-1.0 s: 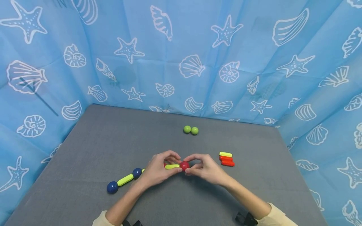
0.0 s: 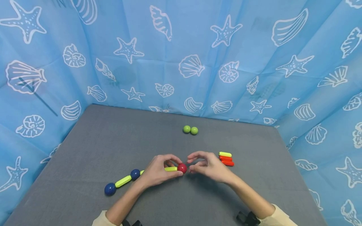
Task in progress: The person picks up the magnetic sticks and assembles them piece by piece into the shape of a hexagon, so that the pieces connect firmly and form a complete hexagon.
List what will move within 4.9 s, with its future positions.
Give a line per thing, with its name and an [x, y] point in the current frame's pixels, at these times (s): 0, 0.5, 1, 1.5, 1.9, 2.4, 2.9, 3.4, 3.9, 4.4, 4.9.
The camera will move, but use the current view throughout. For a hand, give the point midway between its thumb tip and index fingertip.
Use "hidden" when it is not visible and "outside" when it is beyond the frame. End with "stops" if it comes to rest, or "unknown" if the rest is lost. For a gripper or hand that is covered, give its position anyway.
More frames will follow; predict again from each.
chain of magnetic sticks and balls: [142, 173] [142, 172] [142, 173] [142, 172] [142, 172] [142, 173] [142, 173] [140, 173] [136, 174] stops
red magnetic ball: [182, 168] [182, 168] [182, 169] [182, 168] [182, 168] [182, 168] [182, 168] [179, 167] [170, 167] stops
neon yellow magnetic stick: [225, 154] [225, 154] [225, 154] [225, 154] [223, 150] [210, 157] [195, 166] [191, 167] [182, 167] stops
right hand: [194, 163] [216, 148] [231, 152] [232, 154] [230, 151] [217, 158] [203, 167] [198, 166] [190, 167] [193, 152] [193, 130]

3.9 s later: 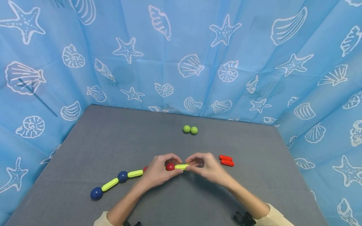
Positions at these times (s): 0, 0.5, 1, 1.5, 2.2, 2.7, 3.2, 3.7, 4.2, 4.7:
green magnetic ball: [187, 129] [187, 129] [187, 129] [186, 129] [188, 126] [195, 135] [198, 157] [193, 168] stops
right hand: [190, 167] [193, 152] [193, 130] [190, 127] [190, 126] [197, 136] [200, 160] [195, 170] stops

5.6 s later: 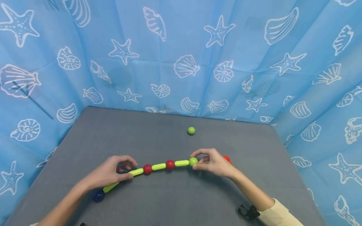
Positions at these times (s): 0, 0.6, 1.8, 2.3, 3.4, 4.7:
chain of magnetic sticks and balls: [136, 172] [138, 174] [144, 178] stops
red magnetic ball: [170, 164] [171, 162] [171, 159] [171, 157] [169, 154] hidden
neon yellow magnetic stick: [182, 163] [183, 162] [182, 158] [182, 156] [179, 152] [178, 151]
green magnetic ball: [193, 162] [194, 160] [193, 157] [192, 154] [190, 150] [186, 150]
left hand: [140, 171] [135, 179] [146, 174] [158, 167] [165, 153] [190, 151]
right hand: [196, 164] [196, 163] [195, 159] [194, 157] [192, 151] [197, 147]

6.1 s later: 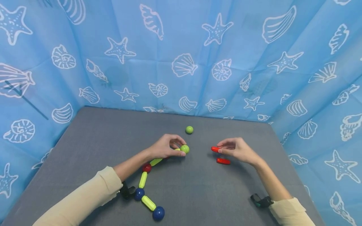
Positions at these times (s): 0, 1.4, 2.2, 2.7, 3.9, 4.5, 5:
green magnetic ball: [189, 130] [189, 130] [189, 130] [189, 130] [206, 139] [203, 150] [202, 157]
red magnetic stick: [217, 149] [193, 150] [194, 149] [194, 149] [193, 149] [193, 150] [192, 155]
left hand: [188, 150] [193, 152] [195, 150] [195, 150] [195, 150] [195, 151] [196, 155]
right hand: [222, 150] [198, 150] [201, 130] [193, 128] [209, 140] [206, 152] [204, 159]

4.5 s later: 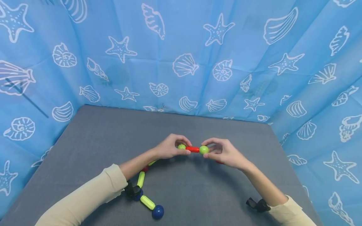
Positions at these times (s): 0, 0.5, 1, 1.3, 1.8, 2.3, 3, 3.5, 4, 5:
green magnetic ball: [182, 148] [182, 151] [183, 156] [183, 157] hidden hidden hidden hidden hidden hidden
green magnetic ball: [204, 150] [202, 157] [200, 162] [200, 163] [200, 165] [200, 165] [200, 165] [200, 165] [201, 165] [199, 168]
red magnetic stick: [193, 149] [192, 154] [190, 159] [190, 161] stops
red magnetic stick: [219, 162] [219, 162] [219, 162] [219, 162] [219, 162] [219, 162] [222, 161] [222, 162] [216, 161] [206, 178]
left hand: [195, 150] [196, 154] [200, 161] [201, 163] stops
right hand: [206, 152] [204, 159] [203, 163] [205, 165] [207, 166] [213, 161] [227, 160] [227, 163] [222, 163] [209, 172]

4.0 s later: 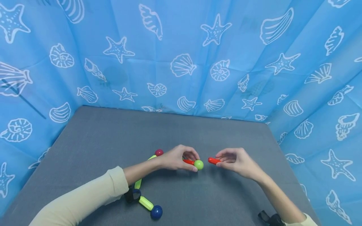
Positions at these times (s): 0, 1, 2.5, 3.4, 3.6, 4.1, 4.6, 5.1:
chain of magnetic sticks and balls: [139, 182] [138, 182] [137, 183] [138, 179] [141, 175] [147, 172] stops
red magnetic ball: [159, 153] [158, 152] [155, 152] [152, 150] [152, 147] [151, 143] stops
neon yellow magnetic stick: hidden hidden [166, 155] [162, 151] [162, 148] [161, 145] stops
green magnetic ball: hidden hidden [176, 158] [173, 153] [172, 150] [171, 148] stops
green magnetic ball: [199, 164] [197, 167] [193, 169] [191, 163] [188, 160] [186, 160] stops
red magnetic stick: [189, 162] [188, 162] [184, 163] [181, 158] [180, 155] stops
red magnetic stick: [214, 161] [204, 177] [196, 183] [190, 177] [187, 174] [183, 174] stops
left hand: [201, 165] [200, 165] [165, 172] [148, 196] [151, 192] [160, 186] [162, 182] [150, 152]
right hand: [221, 162] [207, 171] [195, 171] [191, 164] [190, 162] [187, 161] stops

